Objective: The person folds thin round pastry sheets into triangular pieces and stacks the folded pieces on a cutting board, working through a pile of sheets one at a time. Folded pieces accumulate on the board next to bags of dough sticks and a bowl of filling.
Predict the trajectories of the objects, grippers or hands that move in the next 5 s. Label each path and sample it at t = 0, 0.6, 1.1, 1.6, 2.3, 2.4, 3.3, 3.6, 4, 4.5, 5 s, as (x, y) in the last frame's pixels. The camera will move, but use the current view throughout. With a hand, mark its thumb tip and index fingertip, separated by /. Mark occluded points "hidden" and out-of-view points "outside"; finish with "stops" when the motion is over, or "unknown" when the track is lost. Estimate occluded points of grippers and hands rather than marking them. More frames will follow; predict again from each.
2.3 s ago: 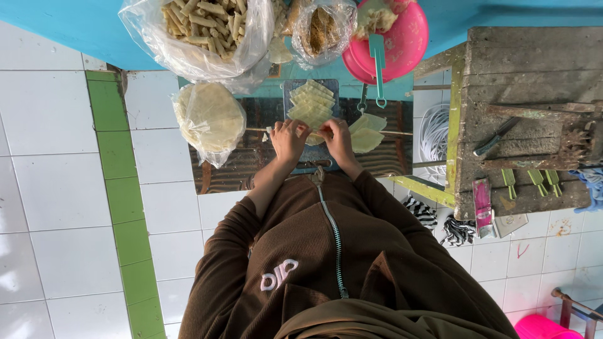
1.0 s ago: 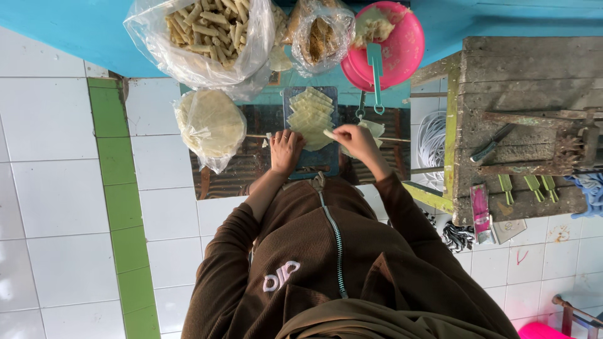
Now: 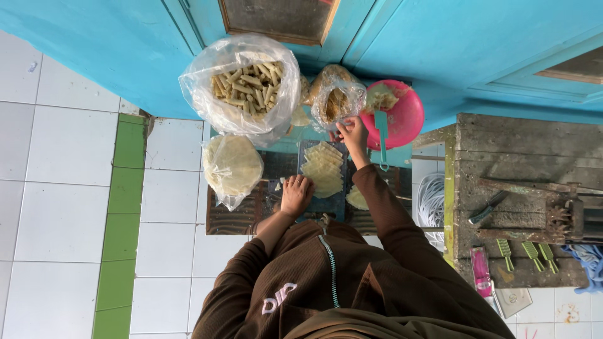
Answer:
thin pastry wrapper: (326, 186) (326, 186) (326, 186) (326, 186) (326, 186) (326, 186) (324, 189) (325, 188) (324, 190) (323, 192) (322, 198)
clear plastic spoon: (339, 112) (342, 107) (339, 105) (341, 115) (329, 190) (330, 192) (342, 180) (339, 117) (337, 123) stops
left hand: (316, 185)/(312, 182) (317, 187)/(314, 184) (313, 183)/(309, 180) (308, 181)/(304, 176) (304, 182)/(296, 179) (305, 183)/(299, 180) (305, 190)/(303, 180) (307, 188)/(304, 178) (309, 198)/(310, 187) (310, 195)/(313, 190) (309, 196)/(311, 191)
right hand: (334, 116)/(342, 115) (345, 111)/(346, 109) (340, 104)/(341, 105) (342, 120)/(342, 122) (342, 196)/(340, 194) (342, 195)/(342, 192) (353, 180)/(354, 176) (345, 120)/(351, 116) (334, 185)/(342, 181) (326, 188)/(331, 182) (324, 193)/(319, 187)

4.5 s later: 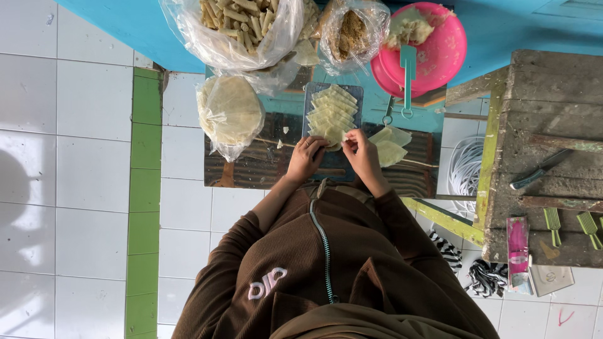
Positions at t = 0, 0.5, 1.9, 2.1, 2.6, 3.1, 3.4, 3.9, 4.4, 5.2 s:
thin pastry wrapper: (333, 140) (330, 146) (331, 139) (331, 139) (333, 144) (333, 142) (329, 139) (339, 122) hidden hidden
clear plastic spoon: (354, 55) (354, 55) (354, 55) (354, 55) (354, 55) (354, 55) (354, 55) (354, 55) (365, 33) (358, 51)
left hand: (323, 150)/(326, 143) (322, 150)/(324, 146) (325, 142)/(319, 139) (323, 142)/(322, 139) (325, 147)/(321, 144) (328, 140)/(323, 138) (324, 143)/(318, 135) (328, 140)/(323, 137) (335, 134)/(334, 122) (335, 135)/(333, 123)
right hand: (342, 142)/(348, 135) (338, 148)/(334, 140) (333, 142)/(339, 138) (336, 147)/(333, 141) (333, 148)/(339, 144) (340, 141)/(341, 137) (345, 144)/(340, 137) (355, 122)/(353, 119) (364, 42)/(370, 34) (362, 56)/(363, 52)

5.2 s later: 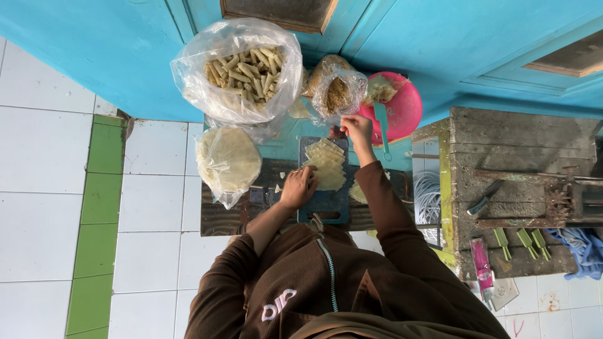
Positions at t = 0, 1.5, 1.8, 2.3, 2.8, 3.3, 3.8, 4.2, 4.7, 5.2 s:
clear plastic spoon: (335, 110) (335, 189) (333, 189) (347, 153) (335, 120) stops
left hand: (317, 181)/(315, 170) (320, 192)/(314, 173) (317, 191)/(312, 174) (319, 191)/(315, 174) (319, 196)/(317, 178) (316, 199)/(317, 190) (318, 188)/(317, 185) (315, 190)/(318, 185) (318, 186)/(313, 184) (314, 182)/(312, 179)
right hand: (338, 114)/(338, 110) (353, 198)/(351, 192) (352, 198)/(351, 192) (359, 169)/(359, 162) (336, 158)/(344, 153) (335, 189)/(343, 182) (326, 191)/(326, 187) (330, 187)/(330, 184) (328, 185)/(336, 184) (330, 182)/(332, 179)

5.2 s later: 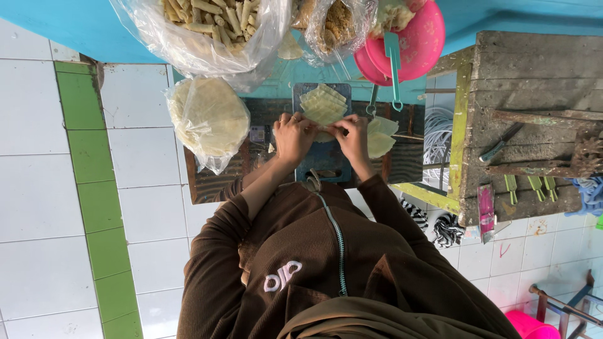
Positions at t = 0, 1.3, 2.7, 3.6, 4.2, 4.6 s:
thin pastry wrapper: (323, 134) (346, 125) hidden hidden hidden hidden
clear plastic spoon: (336, 53) (336, 53) (343, 27) (332, 134) stops
left hand: (315, 129)/(312, 126) (319, 128)/(313, 121) (316, 126)/(315, 117) (322, 136)/(315, 114) (327, 138)/(315, 112) (320, 140)/(312, 117)
right hand: (332, 128)/(334, 124) (351, 126)/(350, 119) (349, 27)/(350, 20) (350, 145)/(347, 139) (352, 140)/(350, 133) (355, 139)/(352, 133)

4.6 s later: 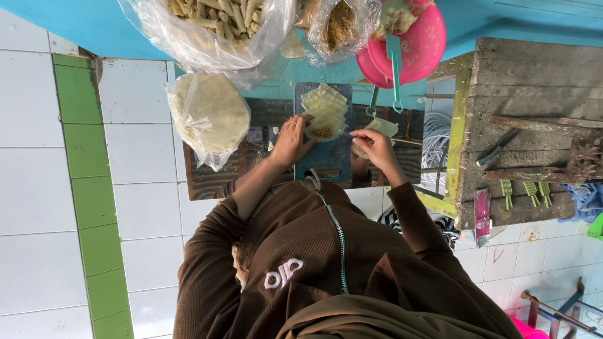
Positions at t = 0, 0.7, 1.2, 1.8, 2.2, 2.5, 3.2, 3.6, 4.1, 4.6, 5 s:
clear plastic spoon: (335, 133) (339, 33) stops
left hand: (319, 140)/(311, 118) (313, 140)/(313, 121) (309, 140)/(315, 132) (313, 140)/(318, 134) (312, 141)/(319, 134) (312, 140)/(318, 134) (314, 137)/(319, 130) (319, 135)/(316, 127) (312, 133)/(317, 128) (318, 126)/(311, 123) (313, 135)/(320, 124)
right hand: (354, 141)/(351, 135) (353, 79)/(360, 71) (332, 131)/(341, 130) (331, 134)/(336, 123) (330, 135)/(331, 127) (333, 131)/(338, 121) (320, 141)/(324, 132) (324, 131)/(328, 130) (331, 130)/(328, 125) (328, 125)/(337, 125) (335, 127)/(328, 123)

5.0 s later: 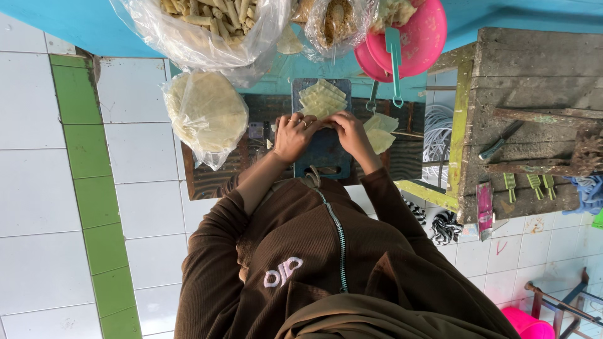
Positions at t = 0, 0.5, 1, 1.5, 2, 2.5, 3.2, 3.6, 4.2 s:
left hand: (313, 131)/(320, 120) (318, 128)/(320, 121) (316, 128)/(318, 122) (320, 127)/(318, 122) (319, 123)/(317, 120) (319, 117)/(315, 115) (318, 111)/(313, 109) (316, 119)/(310, 109) (313, 117)/(311, 111)
right hand: (335, 123)/(327, 119) (333, 129)/(325, 120) (329, 127)/(325, 121) (337, 129)/(329, 120) (329, 125)/(328, 120) (330, 120)/(329, 116) (330, 118)/(330, 111) (340, 118)/(337, 110) (334, 28)/(327, 9)

